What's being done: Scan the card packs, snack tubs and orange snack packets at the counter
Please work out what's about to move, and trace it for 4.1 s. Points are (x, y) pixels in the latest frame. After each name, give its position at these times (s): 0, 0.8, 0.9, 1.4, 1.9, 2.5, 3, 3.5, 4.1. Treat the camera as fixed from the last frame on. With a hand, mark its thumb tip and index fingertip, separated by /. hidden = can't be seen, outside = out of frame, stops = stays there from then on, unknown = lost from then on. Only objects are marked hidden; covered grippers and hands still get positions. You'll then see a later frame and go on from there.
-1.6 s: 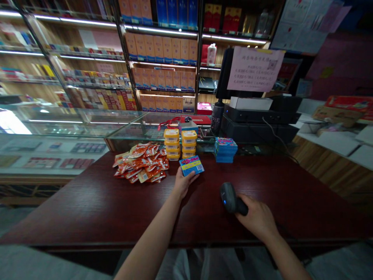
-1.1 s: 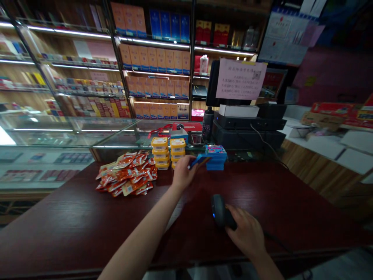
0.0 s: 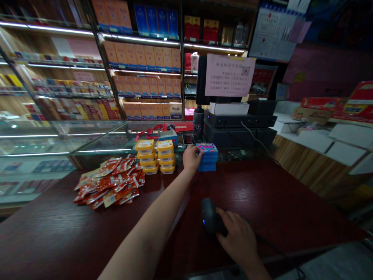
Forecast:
black barcode scanner: (212, 217) (211, 218) (211, 217) (211, 217) (196, 220) (199, 220) (213, 221) stops
yellow snack tub: (165, 146) (165, 146) (164, 147) (168, 172) (166, 186) (169, 188) (175, 188) (207, 179) (212, 177)
left hand: (203, 152)/(200, 153) (156, 154)/(160, 150) (156, 152)/(160, 151) (158, 178)/(162, 175) (160, 193)/(162, 192) (164, 195)/(167, 192) (172, 196)/(168, 183) (205, 186)/(203, 173) (179, 169)/(182, 164)
right hand: (224, 229)/(217, 210) (223, 228)/(217, 212) (223, 228)/(216, 212) (223, 229)/(215, 210) (191, 237)/(193, 220) (197, 236)/(197, 219) (223, 228)/(217, 218) stops

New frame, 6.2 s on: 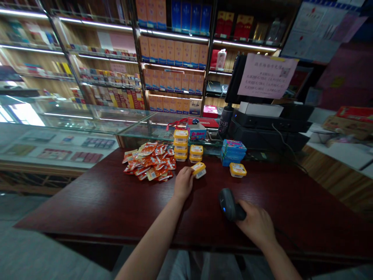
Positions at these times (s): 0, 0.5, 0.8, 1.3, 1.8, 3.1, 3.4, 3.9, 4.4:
black barcode scanner: (230, 205) (232, 206) (232, 205) (232, 205) (232, 207) (217, 200) (215, 202) (215, 203) (229, 209)
yellow snack tub: (199, 170) (223, 168) (241, 162) (240, 165) stops
yellow snack tub: (196, 150) (196, 150) (196, 150) (196, 150) (196, 150) (190, 170) (190, 170) (190, 170) (197, 169)
left hand: (193, 175)/(195, 173) (217, 173)/(220, 171) (236, 167)/(237, 166) (233, 168)/(235, 164) (191, 152)/(193, 151) (183, 174)/(184, 171) (183, 174)/(184, 172) (183, 175)/(184, 171) (189, 174)/(192, 171)
right hand: (239, 213)/(234, 204) (243, 215)/(237, 204) (243, 214)/(237, 203) (243, 215)/(237, 203) (242, 216)/(237, 204) (219, 212)/(216, 202) (213, 213)/(213, 202) (215, 215)/(214, 205) (242, 219)/(232, 203)

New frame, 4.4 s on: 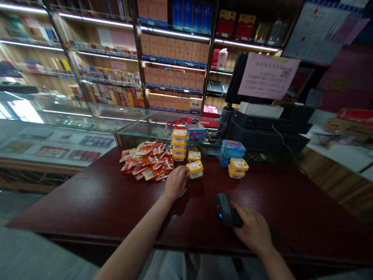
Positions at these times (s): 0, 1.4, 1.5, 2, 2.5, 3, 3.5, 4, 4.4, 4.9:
black barcode scanner: (226, 211) (226, 212) (226, 211) (227, 212) (223, 206) (208, 203) (208, 204) (224, 209) (224, 208) (222, 207)
yellow snack tub: (195, 170) (242, 159) stops
yellow snack tub: (194, 156) (194, 156) (195, 156) (194, 162) (186, 169) (185, 169) (186, 169) (191, 169) (228, 155) (248, 150)
left hand: (187, 175)/(189, 171) (196, 160)/(197, 158) (190, 159)/(192, 157) (188, 165)/(189, 164) (182, 174)/(181, 172) (180, 175)/(180, 173) (180, 174)/(180, 172) (183, 173)/(186, 170) (220, 157)/(222, 155) (241, 152)/(242, 153)
right hand: (239, 221)/(230, 204) (238, 222)/(230, 206) (238, 222)/(231, 206) (240, 222)/(232, 207) (230, 217)/(225, 205) (210, 215)/(207, 205) (210, 216)/(208, 207) (236, 220)/(228, 204) (235, 219)/(227, 203) (233, 218)/(227, 203)

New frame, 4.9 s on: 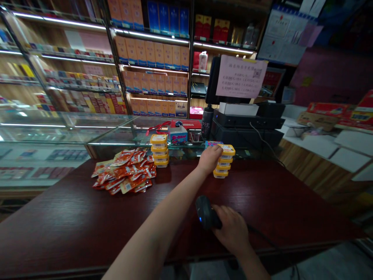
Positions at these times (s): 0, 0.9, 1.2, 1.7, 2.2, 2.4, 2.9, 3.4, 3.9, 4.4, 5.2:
black barcode scanner: (206, 212) (208, 217) (207, 217) (207, 212) (196, 210) (195, 210) (203, 213) (207, 218) stops
yellow snack tub: (159, 140) (159, 140) (159, 141) (172, 176) (174, 180) (172, 180) (176, 184) (179, 183) (212, 183) (220, 187) (220, 187)
left hand: (221, 154)/(222, 154) (149, 147)/(154, 142) (152, 145)/(156, 144) (163, 182)/(168, 179) (166, 187)/(170, 184) (166, 187)/(169, 184) (170, 191)/(176, 187) (176, 191)/(173, 177) (209, 190)/(208, 176) (211, 185)/(210, 179) (155, 153)/(158, 153)
right hand: (217, 223)/(211, 208) (218, 225)/(212, 212) (219, 224)/(212, 212) (218, 222)/(210, 210) (196, 223)/(196, 214) (194, 223)/(195, 215) (212, 223)/(208, 215) (218, 224)/(212, 214) stops

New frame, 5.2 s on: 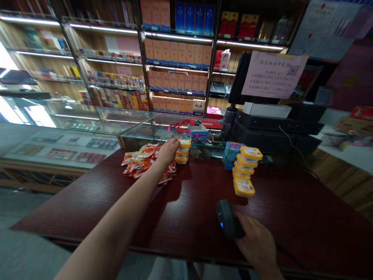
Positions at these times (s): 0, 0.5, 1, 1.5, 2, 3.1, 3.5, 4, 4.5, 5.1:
black barcode scanner: (228, 219) (227, 215) (218, 212) (222, 220) (223, 218) (224, 219) (224, 221) (223, 221) (226, 213) (221, 215)
yellow snack tub: (184, 143) (192, 173) (192, 175) (194, 175) (232, 173) (248, 183) stops
yellow snack tub: (182, 152) (182, 152) (182, 152) (182, 152) (182, 152) (182, 152) (182, 152) (191, 156) (198, 176) (198, 176)
left hand: (178, 147)/(180, 147) (186, 175)/(187, 175) (186, 179)/(188, 178) (187, 178)/(188, 177) (224, 178)/(226, 176) (229, 181)/(229, 177) (177, 153)/(179, 152) (182, 158)/(186, 155) (190, 180)/(194, 176) (191, 181)/(193, 176)
right hand: (240, 228)/(233, 215) (235, 225)/(228, 211) (217, 224)/(217, 213) (233, 232)/(226, 216) (233, 229)/(229, 214) (235, 230)/(229, 215) (236, 231)/(229, 215) (237, 231)/(229, 216) (233, 225)/(228, 211) (219, 229)/(219, 218)

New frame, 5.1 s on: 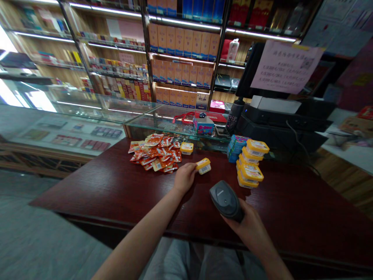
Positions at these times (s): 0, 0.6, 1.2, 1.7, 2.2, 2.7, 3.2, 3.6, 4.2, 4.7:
black barcode scanner: (226, 201) (232, 207) (232, 207) (233, 208) (233, 210) (233, 210) (233, 208) (227, 203) (223, 204) (230, 207)
yellow snack tub: (203, 166) (206, 165) (260, 163) (259, 165) stops
yellow snack tub: (186, 148) (186, 148) (186, 148) (186, 148) (186, 148) (190, 147) (199, 163) (197, 166) (196, 165) (202, 163)
left hand: (196, 170)/(198, 166) (198, 169)/(201, 165) (250, 165)/(254, 161) (250, 170)/(251, 167) (205, 158)/(207, 155) (187, 149)/(187, 150) (192, 164)/(193, 163) (192, 169)/(194, 167) (191, 168)/(192, 167) (195, 166)/(197, 163)
right hand: (225, 213)/(224, 204) (244, 217)/(238, 201) (243, 216)/(238, 202) (243, 217)/(238, 202) (244, 219)/(238, 205) (243, 220)/(238, 205) (245, 218)/(237, 205) (225, 215)/(224, 208) (229, 216)/(227, 207) (241, 215)/(236, 202)

